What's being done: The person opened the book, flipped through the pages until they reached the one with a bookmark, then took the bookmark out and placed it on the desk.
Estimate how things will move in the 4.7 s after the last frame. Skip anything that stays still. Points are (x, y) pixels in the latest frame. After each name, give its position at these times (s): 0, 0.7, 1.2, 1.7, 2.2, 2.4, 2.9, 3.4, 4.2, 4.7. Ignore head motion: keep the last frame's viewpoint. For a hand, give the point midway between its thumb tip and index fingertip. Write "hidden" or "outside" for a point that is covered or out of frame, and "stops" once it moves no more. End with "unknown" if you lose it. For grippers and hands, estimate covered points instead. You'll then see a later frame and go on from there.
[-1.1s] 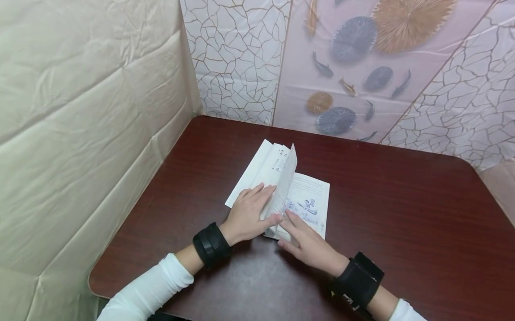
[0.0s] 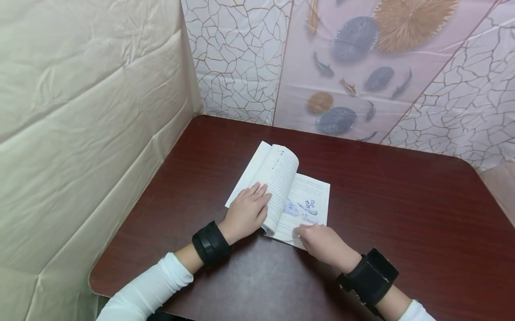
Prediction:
left hand: (274, 199) (280, 203) (270, 191) (275, 202) (278, 206) (279, 208) (285, 213) (269, 193) (275, 204) (281, 212)
right hand: (303, 237) (313, 209) (290, 230) (298, 235) (309, 235) (317, 216) (289, 224) (299, 234) (307, 232) (319, 205)

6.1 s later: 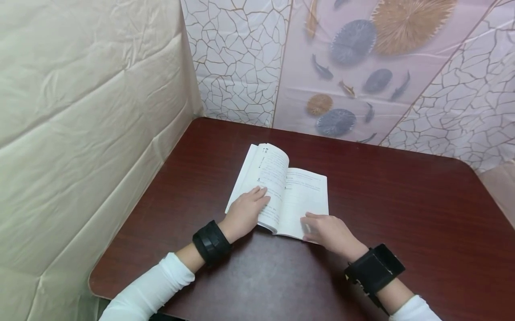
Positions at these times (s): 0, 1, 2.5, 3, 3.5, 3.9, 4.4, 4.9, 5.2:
white paperback book: (281, 194) (283, 194) (275, 191) (273, 194) (273, 203) (277, 201) stops
left hand: (268, 201) (282, 209) (261, 177) (262, 191) (263, 202) (292, 220) (295, 224) (288, 213) (285, 202)
right hand: (306, 229) (317, 224) (307, 232) (307, 233) (317, 234) (318, 230) (313, 217) (315, 209) (302, 230)

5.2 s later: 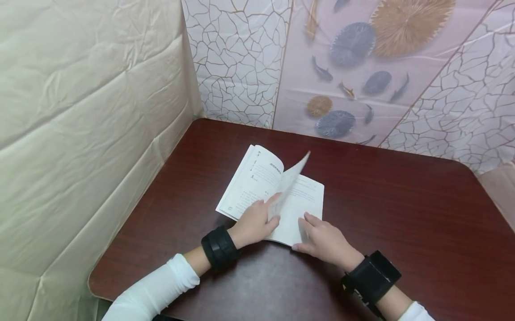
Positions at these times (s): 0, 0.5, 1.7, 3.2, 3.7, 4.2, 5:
left hand: (284, 203) (259, 192) (279, 232) (272, 206) (258, 199) (277, 223) (281, 233)

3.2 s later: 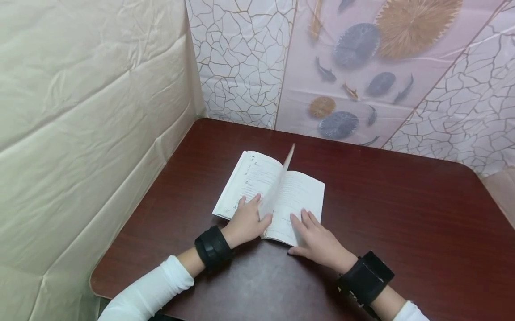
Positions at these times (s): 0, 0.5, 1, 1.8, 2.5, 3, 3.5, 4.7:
left hand: (275, 207) (260, 199) (279, 224) (283, 234) (280, 227) (256, 186) (267, 214) (283, 225)
right hand: (295, 230) (298, 236) (301, 236) (303, 228) (298, 225) (297, 233) (296, 229) (312, 208)

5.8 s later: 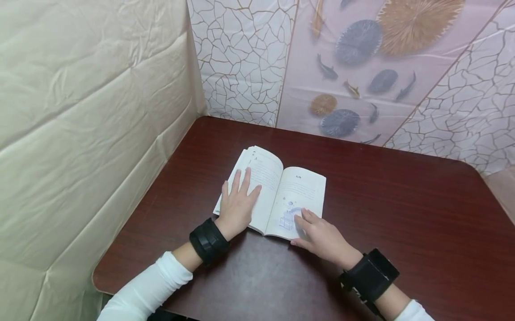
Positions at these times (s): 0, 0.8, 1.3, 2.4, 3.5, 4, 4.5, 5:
left hand: (260, 197) (281, 228) (288, 230) (260, 197) (293, 226) (289, 223) (280, 202) (257, 192)
right hand: (298, 228) (313, 214) (300, 213) (305, 226) (308, 221) (318, 207) (305, 223) (304, 227)

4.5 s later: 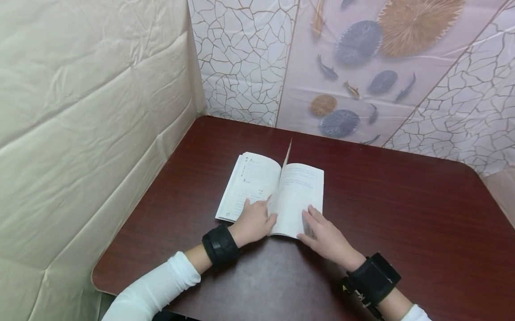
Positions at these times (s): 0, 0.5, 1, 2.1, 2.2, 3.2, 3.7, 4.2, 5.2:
left hand: (280, 202) (256, 192) (279, 214) (288, 222) (286, 220) (259, 197) (278, 213) (289, 221) (289, 218)
right hand: (305, 223) (304, 227) (303, 228) (311, 208) (313, 207) (306, 225) (305, 227) (309, 225) (321, 204)

